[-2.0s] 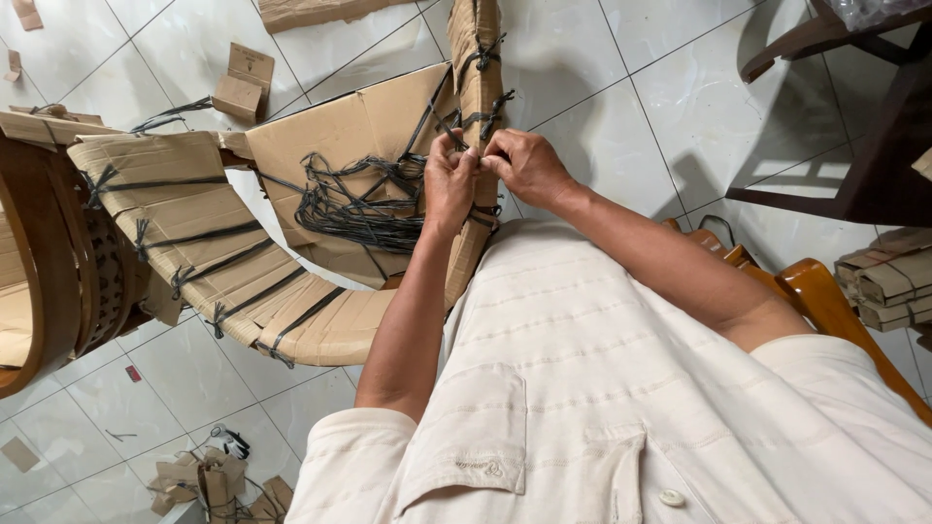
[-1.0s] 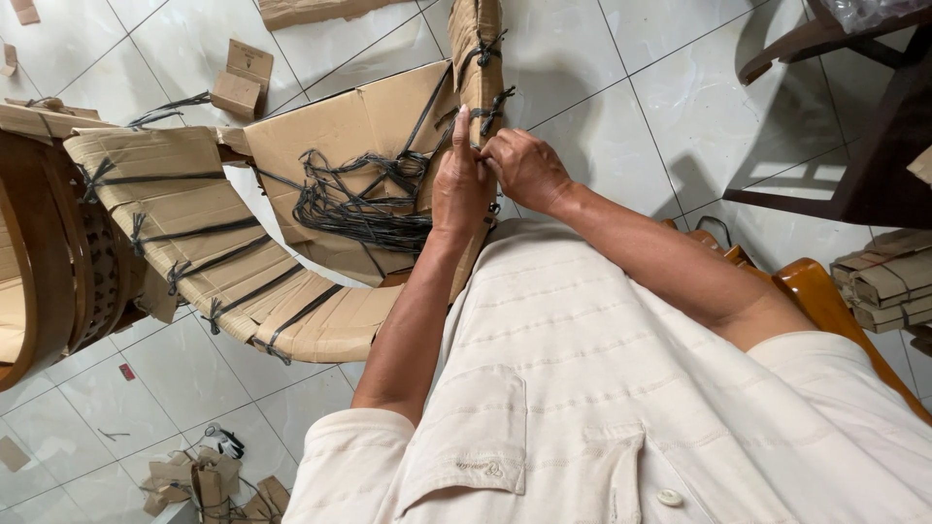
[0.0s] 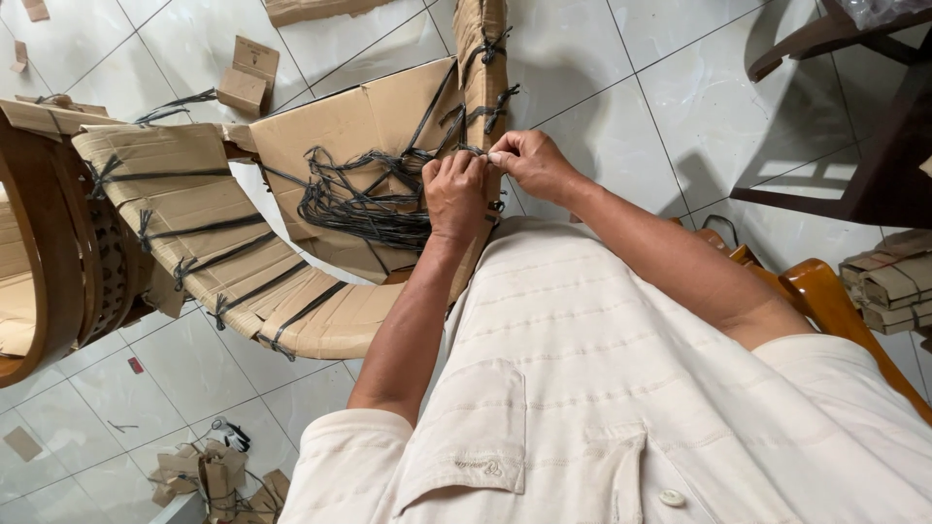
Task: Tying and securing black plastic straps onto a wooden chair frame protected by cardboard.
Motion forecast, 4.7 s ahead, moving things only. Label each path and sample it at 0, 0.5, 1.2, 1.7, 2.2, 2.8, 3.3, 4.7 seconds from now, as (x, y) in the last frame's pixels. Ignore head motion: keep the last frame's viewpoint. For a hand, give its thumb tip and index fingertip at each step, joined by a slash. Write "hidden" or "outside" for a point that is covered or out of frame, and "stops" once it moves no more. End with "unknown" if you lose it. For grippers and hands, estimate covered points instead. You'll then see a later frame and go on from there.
black plastic strap: (478, 151) (491, 165) (472, 209) stops
black plastic strap: hidden hidden hidden hidden hidden (432, 213) (353, 211) (396, 227)
left hand: (489, 163)/(487, 161) (476, 180)/(470, 187) (439, 264)/(442, 277) (449, 267)/(442, 274) (337, 294)/(335, 301) (327, 302)/(319, 300) (330, 303)/(321, 307) (377, 252)/(395, 236)
right hand: (491, 153)/(489, 158) (512, 151)/(520, 161) (675, 244)/(684, 244) (634, 141)/(628, 140) (377, 206)/(374, 203) (432, 227)/(435, 213) (361, 217)/(365, 215) (415, 231)/(404, 220)

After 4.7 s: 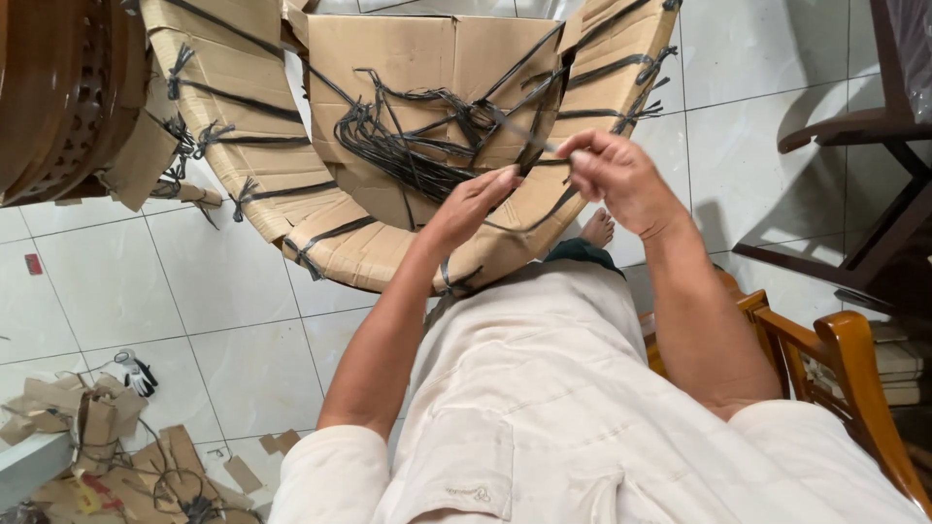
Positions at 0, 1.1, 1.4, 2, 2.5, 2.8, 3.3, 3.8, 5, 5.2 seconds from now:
black plastic strap: (550, 150) (663, 200) (743, 217) (662, 213) (578, 210) (557, 209) hidden hidden (609, 258) (608, 249)
left hand: (510, 175)/(518, 168) (615, 170)/(609, 183) (592, 149)/(588, 158) (601, 143)/(590, 166) (592, 139)/(588, 165) (539, 159)/(543, 174) (506, 196)/(498, 201) (509, 189)/(510, 195) (538, 195)/(541, 201) (549, 198)/(551, 203)
right hand: (574, 158)/(561, 145) (699, 209)/(688, 215) (759, 221)/(748, 222) (672, 207)/(655, 204) (587, 215)/(579, 212) (565, 213)/(559, 209) (519, 207)/(513, 206) (522, 216)/(515, 220) (643, 283)/(625, 287) (642, 274)/(627, 279)

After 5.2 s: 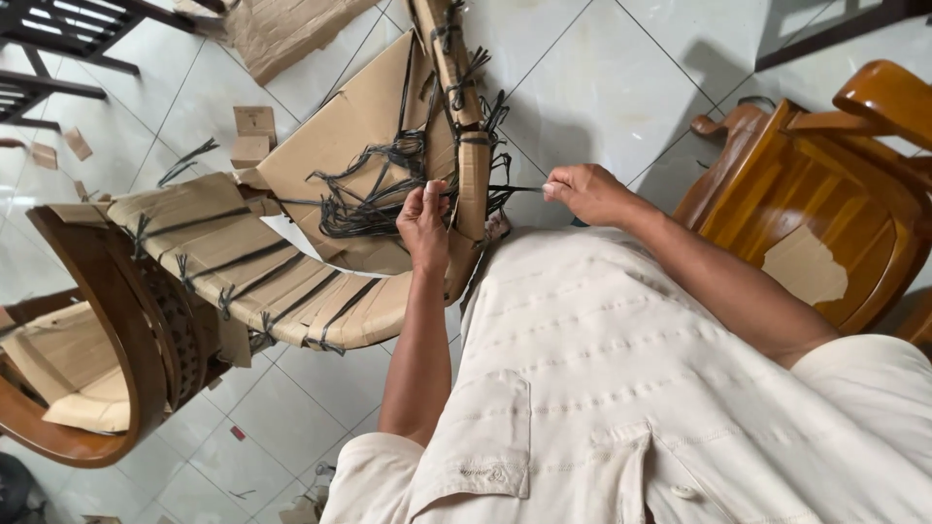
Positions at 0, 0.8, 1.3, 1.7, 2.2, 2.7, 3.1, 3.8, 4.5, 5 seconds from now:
black plastic strap: (510, 188) (468, 185) (458, 177) (458, 172) (469, 165) (462, 165) (460, 173) (461, 180) (473, 187) (468, 186)
left hand: (432, 183)/(438, 185) (474, 192)/(480, 194) (470, 184)/(466, 205) (463, 172)/(467, 194) (463, 173)/(462, 181) (458, 162)/(457, 180) (460, 153)/(455, 173) (454, 166)/(450, 174) (451, 191)/(451, 203) (483, 187)/(477, 177)
right hand: (551, 188)/(548, 200) (467, 183)/(479, 192) (455, 164)/(457, 170) (464, 159)/(480, 170) (494, 157)/(486, 145) (475, 167)/(468, 162) (467, 184)/(467, 175) (466, 186)/(466, 190) (501, 176)/(507, 186) (471, 177)/(480, 184)

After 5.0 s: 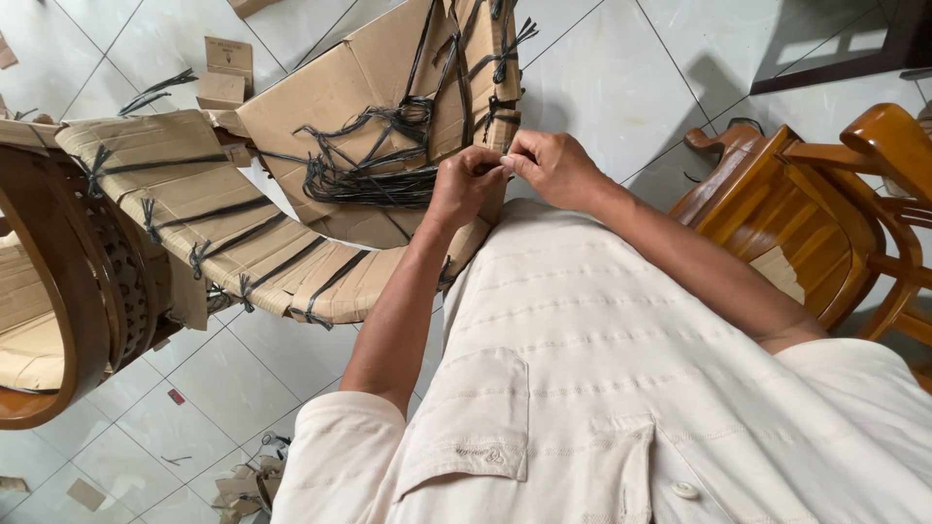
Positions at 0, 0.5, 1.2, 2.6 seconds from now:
black plastic strap: (498, 164) (496, 156) (484, 147) (492, 159)
left hand: (511, 168)/(505, 156) (506, 167)/(502, 163) (492, 156)/(470, 135) (489, 169)/(485, 164)
right hand: (506, 156)/(514, 165) (499, 144)/(486, 148) (493, 152)/(497, 155) (496, 154)/(495, 160)

